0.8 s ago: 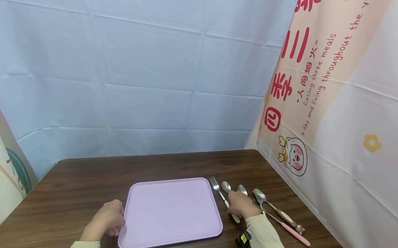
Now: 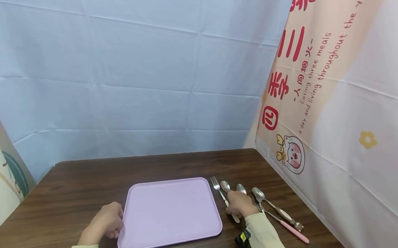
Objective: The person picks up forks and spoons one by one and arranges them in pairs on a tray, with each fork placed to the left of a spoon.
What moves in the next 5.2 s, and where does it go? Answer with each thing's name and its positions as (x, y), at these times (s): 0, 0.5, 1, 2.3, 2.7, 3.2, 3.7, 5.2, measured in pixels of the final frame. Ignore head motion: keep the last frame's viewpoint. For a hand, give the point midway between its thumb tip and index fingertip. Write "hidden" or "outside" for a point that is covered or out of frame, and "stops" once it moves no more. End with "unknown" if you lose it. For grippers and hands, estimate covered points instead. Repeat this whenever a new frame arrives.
fork with thick cream handle: (226, 200) (225, 195) (221, 192) (149, 210) (137, 214) stops
right hand: (235, 209) (234, 206) (228, 200) (158, 219) (143, 223) (142, 226) (140, 224) (183, 207)

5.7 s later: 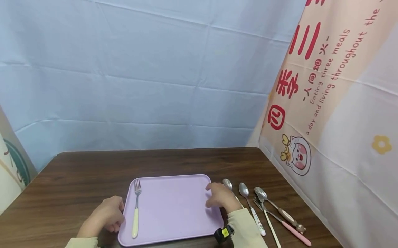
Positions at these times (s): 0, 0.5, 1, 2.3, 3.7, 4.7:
spoon with slim cream handle: (241, 204) (241, 204) (240, 202) (233, 203) (204, 196) (164, 208)
right hand: (212, 197) (233, 199) (242, 202) (241, 205) (210, 198) (169, 212)

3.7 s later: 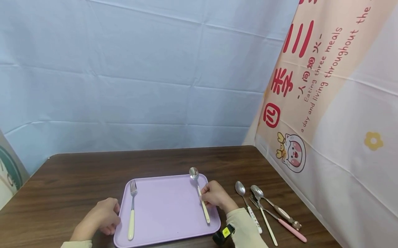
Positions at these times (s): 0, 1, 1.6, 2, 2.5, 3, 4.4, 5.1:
spoon with slim cream handle: (200, 195) (160, 208) (147, 206) stops
right hand: (206, 197) (165, 212) (152, 210) (151, 210) (151, 209) (152, 210) (160, 208) (198, 194)

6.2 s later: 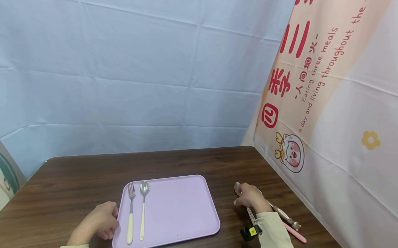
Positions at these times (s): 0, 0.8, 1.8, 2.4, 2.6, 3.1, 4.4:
spoon with patterned white handle: (248, 207) (246, 208) (245, 201) (229, 202) (221, 200) (201, 203) (169, 208)
right hand: (241, 198) (250, 206) (250, 199) (233, 198) (225, 197) (206, 198) (175, 204)

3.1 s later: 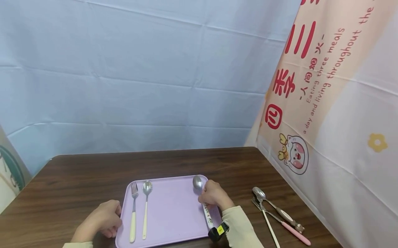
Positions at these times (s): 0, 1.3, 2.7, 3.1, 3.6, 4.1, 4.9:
spoon with patterned white handle: (204, 203) (172, 207) (178, 205) stops
right hand: (209, 199) (178, 203) (183, 201) stops

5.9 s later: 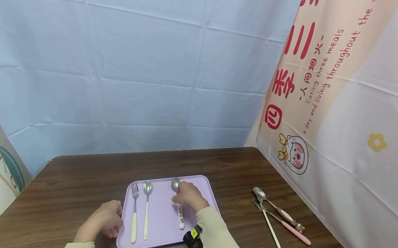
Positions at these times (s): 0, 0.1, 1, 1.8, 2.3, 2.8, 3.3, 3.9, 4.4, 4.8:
fork with slim cream handle: (267, 218) (267, 218) (267, 218) (267, 218) (267, 218) (264, 220) (265, 216) (265, 205) (246, 195) (225, 195)
right hand: (181, 198) (179, 198) (192, 198) (243, 200) (266, 206) (265, 212) (270, 207) (269, 197) (248, 188) (228, 189)

